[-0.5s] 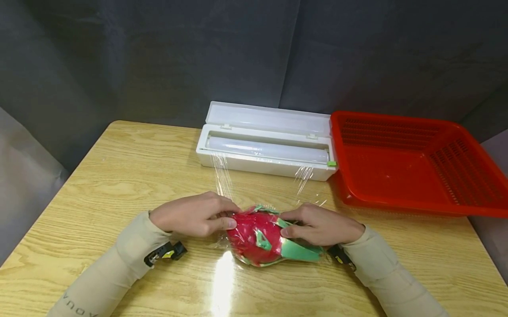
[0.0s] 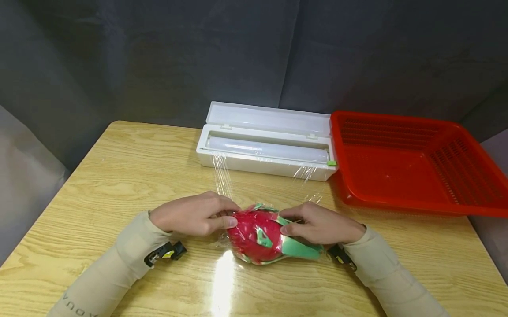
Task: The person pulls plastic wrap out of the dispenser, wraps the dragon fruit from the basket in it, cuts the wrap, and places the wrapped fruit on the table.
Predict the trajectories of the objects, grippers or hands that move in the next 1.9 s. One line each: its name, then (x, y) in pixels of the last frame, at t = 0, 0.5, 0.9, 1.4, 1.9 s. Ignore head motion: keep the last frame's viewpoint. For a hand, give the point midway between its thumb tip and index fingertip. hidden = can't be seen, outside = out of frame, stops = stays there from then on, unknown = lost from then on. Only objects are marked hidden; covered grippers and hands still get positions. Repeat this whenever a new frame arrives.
left hand: (249, 220) (250, 217) (250, 217) (249, 212) (246, 210)
right hand: (286, 223) (288, 213) (292, 210) (280, 228) (280, 227)

